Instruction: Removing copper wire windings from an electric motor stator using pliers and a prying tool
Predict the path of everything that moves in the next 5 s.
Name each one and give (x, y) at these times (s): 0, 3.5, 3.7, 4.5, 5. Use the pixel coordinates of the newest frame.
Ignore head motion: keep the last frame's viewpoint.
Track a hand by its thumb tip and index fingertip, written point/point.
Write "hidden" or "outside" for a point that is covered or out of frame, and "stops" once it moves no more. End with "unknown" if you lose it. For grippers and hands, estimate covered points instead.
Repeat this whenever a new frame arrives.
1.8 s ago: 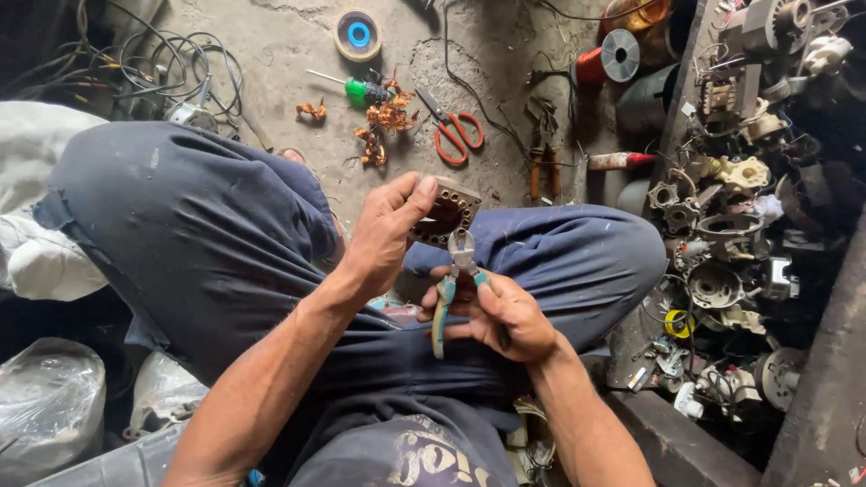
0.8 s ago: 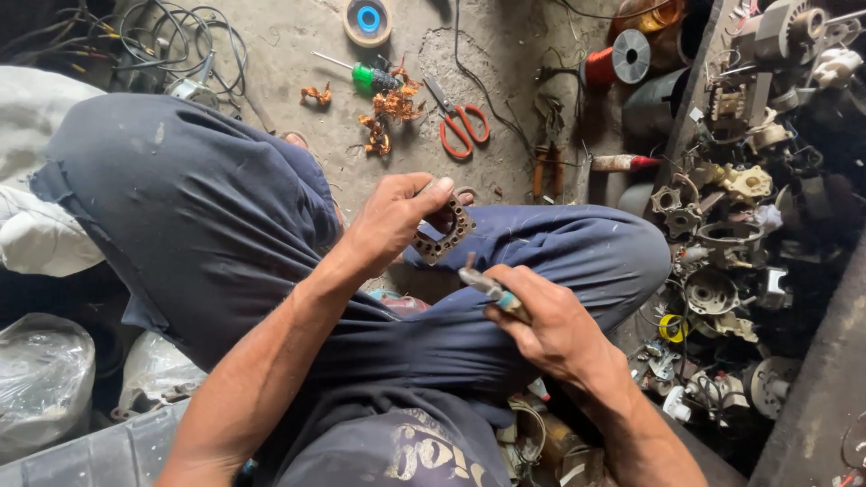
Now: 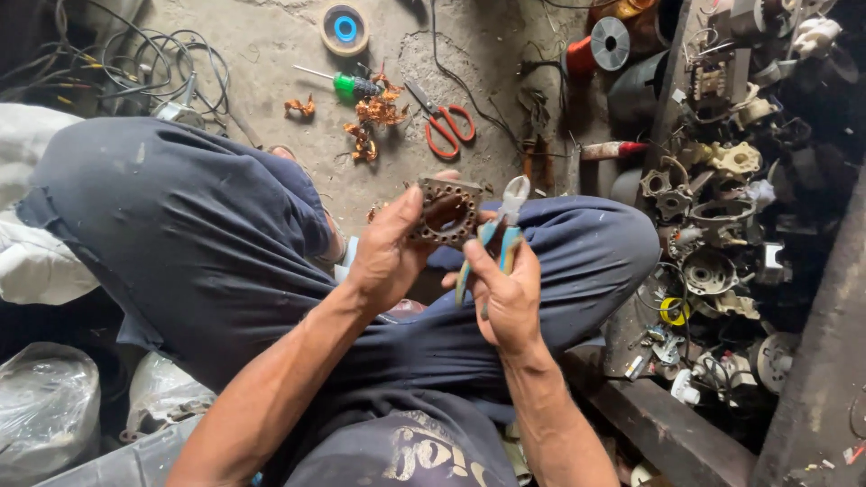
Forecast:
square metal motor stator: (445, 212) hidden hidden outside outside
teal and yellow cutting pliers: (497, 237) hidden hidden outside outside

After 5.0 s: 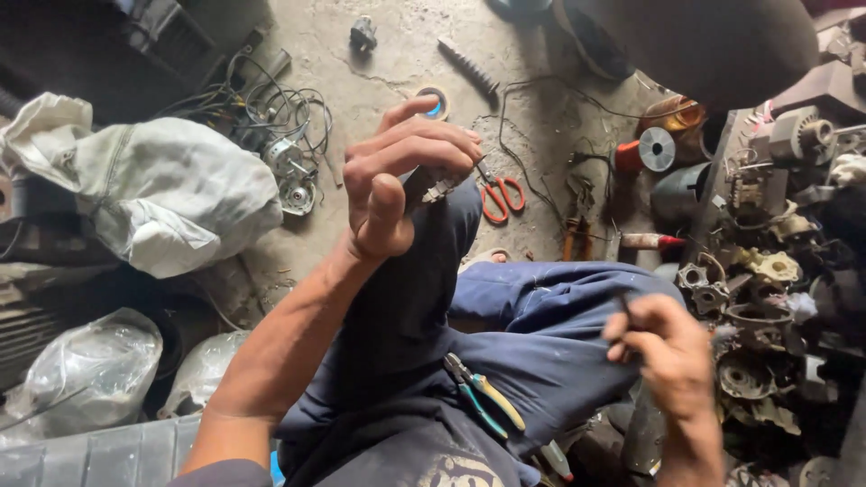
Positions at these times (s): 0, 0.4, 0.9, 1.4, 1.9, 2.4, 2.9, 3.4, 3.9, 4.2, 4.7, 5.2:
square metal motor stator: (428, 183) (469, 204) (478, 196) (493, 174) (496, 174) (498, 171) (475, 166) (453, 159) (464, 161) stops
flat metal prying blade: (626, 314) (490, 220) (484, 209) (522, 199) (485, 201) (479, 193) (519, 205) (577, 286) (526, 241) (513, 249) (509, 247) (497, 236)
left hand: (381, 188)/(470, 182) (431, 236)/(506, 197) (448, 228)/(505, 190) (447, 181)/(525, 160) (465, 171)/(529, 151) (466, 174)/(524, 151) (378, 145)/(474, 143) (336, 113)/(431, 122) (344, 122)/(441, 131) (348, 132)/(447, 137) (372, 143)/(468, 149) (378, 120)/(465, 135)
right hand: (627, 332)/(619, 319) (500, 243)/(498, 229) (492, 220)/(489, 210) (529, 222)/(530, 202) (499, 211)/(498, 183) (490, 211)/(493, 202) (527, 230)/(521, 212) (545, 270)/(530, 243) (488, 229)/(492, 207) (481, 220)/(481, 205) (469, 205)/(469, 189) (464, 182)/(458, 181)

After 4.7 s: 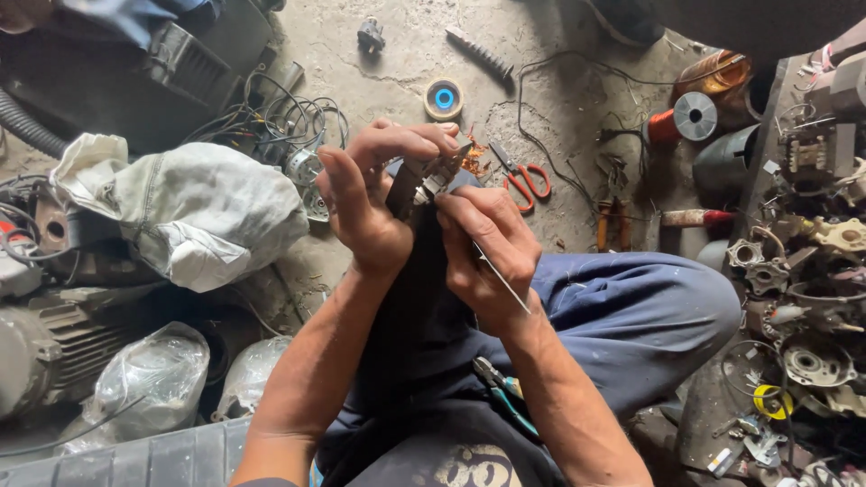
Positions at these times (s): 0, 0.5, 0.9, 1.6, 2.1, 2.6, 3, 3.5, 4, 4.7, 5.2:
square metal motor stator: (422, 183) (425, 178) (427, 177) (439, 174) (424, 170) (432, 183) (430, 183) (427, 187) (434, 179) (461, 164) (466, 166)
flat metal prying blade: (484, 258) (470, 248) (508, 221) (482, 261) (512, 267) (518, 239) (501, 237) (492, 241) (533, 260) (501, 264) (509, 249)
left hand: (319, 165)/(428, 162) (328, 138)/(428, 144) (325, 144)/(432, 152) (325, 148)/(439, 160) (296, 136)/(404, 134) (323, 150)/(442, 142) (332, 181)/(467, 145) (319, 179)/(450, 145) (350, 158)/(478, 142) (414, 107)/(500, 143) (396, 112)/(497, 136)
right hand: (442, 215)/(438, 201) (433, 193)/(426, 193) (462, 201)/(460, 191) (445, 202)/(437, 197) (470, 238)/(470, 226) (474, 216)/(474, 206) (462, 210)/(459, 196) (458, 202)/(455, 191) (487, 228)/(485, 219) (466, 209)/(459, 203) (471, 213)/(472, 200)

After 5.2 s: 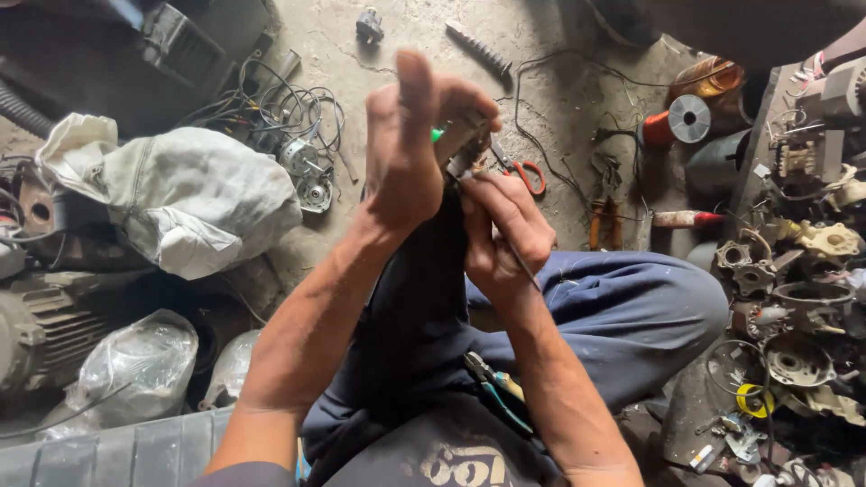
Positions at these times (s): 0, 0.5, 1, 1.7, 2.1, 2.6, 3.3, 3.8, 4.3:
square metal motor stator: (463, 146) (449, 155) (432, 154) (415, 154) (430, 161) (411, 150) (430, 157) (414, 161) (414, 160)
flat metal prying blade: (503, 237) (496, 230) (508, 235) (501, 230) (487, 230) (556, 249) (495, 230) (486, 228) (504, 234)
left hand: (393, 84)/(494, 120) (353, 98)/(477, 114) (278, 88)/(437, 104) (272, 96)/(428, 116) (323, 120)/(454, 133) (289, 62)/(407, 95) (350, 134)/(470, 134) (303, 144)/(457, 125) (325, 100)/(463, 123)
right hand: (467, 200)/(468, 186) (461, 202)/(460, 185) (473, 220)/(476, 202) (459, 205)/(459, 188) (444, 196)/(443, 177) (523, 231)/(528, 212) (449, 202)/(451, 190) (440, 193)/(439, 183) (458, 209)/(460, 199)

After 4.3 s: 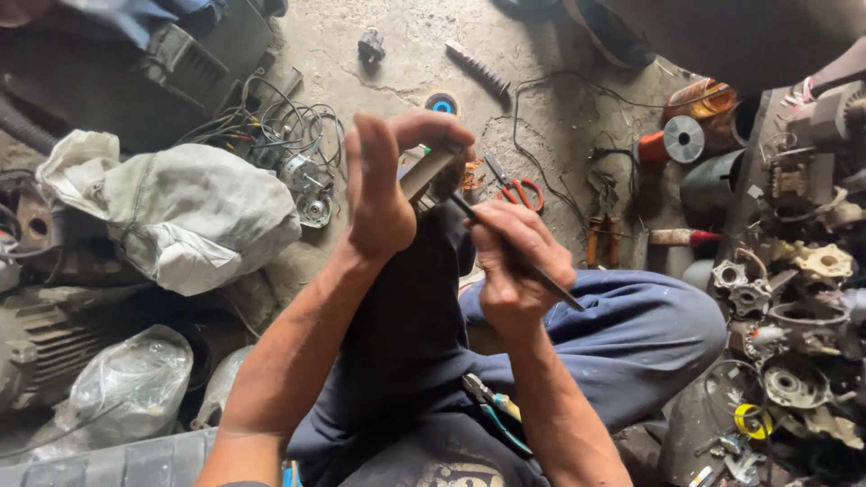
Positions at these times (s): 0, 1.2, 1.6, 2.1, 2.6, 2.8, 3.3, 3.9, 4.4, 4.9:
square metal motor stator: (432, 179) (427, 174) (426, 177) (422, 177) (431, 177) (436, 183) (434, 186) (458, 190) (449, 184) (455, 220)
flat metal prying blade: (516, 252) (504, 252) (511, 243) (508, 241) (508, 249) (499, 265) (494, 256) (491, 252) (539, 289) (516, 188)
left hand: (352, 122)/(479, 144) (323, 102)/(459, 132) (310, 100)/(460, 134) (301, 110)/(446, 126) (329, 121)/(458, 139) (365, 142)/(476, 152) (345, 133)/(465, 148) (400, 139)/(502, 162) (368, 129)/(491, 153) (343, 100)/(466, 173)
right hand: (471, 226)/(473, 216) (473, 240)/(478, 223) (478, 235)/(482, 218) (476, 232)/(477, 213) (467, 231)/(468, 214) (461, 229)/(461, 218) (458, 220)/(457, 207) (446, 204)/(452, 205) (485, 242)/(494, 235) (510, 218)/(481, 217)

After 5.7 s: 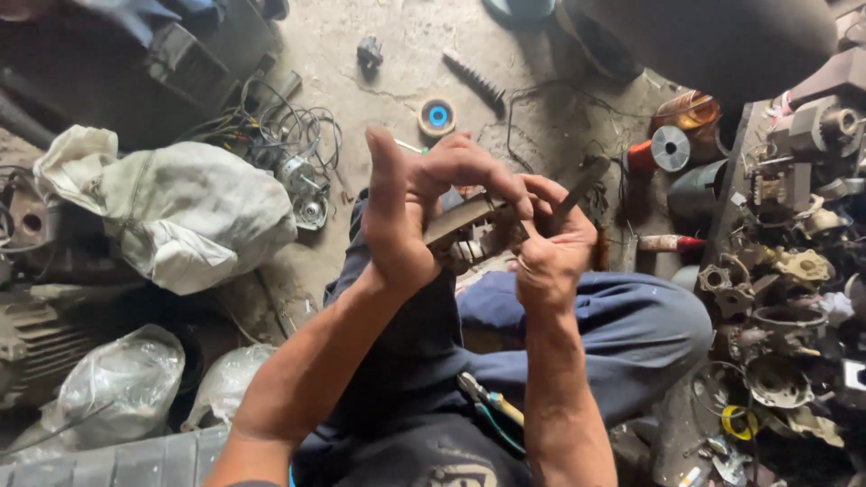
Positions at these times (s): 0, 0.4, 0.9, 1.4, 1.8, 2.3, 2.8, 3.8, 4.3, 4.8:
square metal motor stator: (472, 231) (466, 221) (442, 187) (423, 185) (439, 182) (448, 182) (453, 180) (453, 177) (428, 181) (438, 177)
flat metal prying blade: (571, 199) (572, 219) (543, 249) (481, 244) (492, 253) (501, 263) (497, 274) (491, 294) (502, 252) (491, 263)
left hand: (365, 151)/(515, 208) (351, 122)/(499, 176) (408, 96)/(478, 167) (375, 99)/(460, 165) (402, 110)/(470, 169) (409, 113)/(473, 166) (440, 87)/(470, 174) (434, 88)/(478, 160) (369, 67)/(460, 148) (395, 82)/(479, 156)
right hand: (516, 215)/(520, 189) (532, 225)/(522, 206) (542, 242)/(514, 226) (444, 230)/(440, 213) (453, 233)/(449, 218) (460, 242)/(457, 226) (452, 235)/(448, 226) (460, 236)/(459, 216) (472, 246)/(475, 229) (449, 228)/(448, 215)

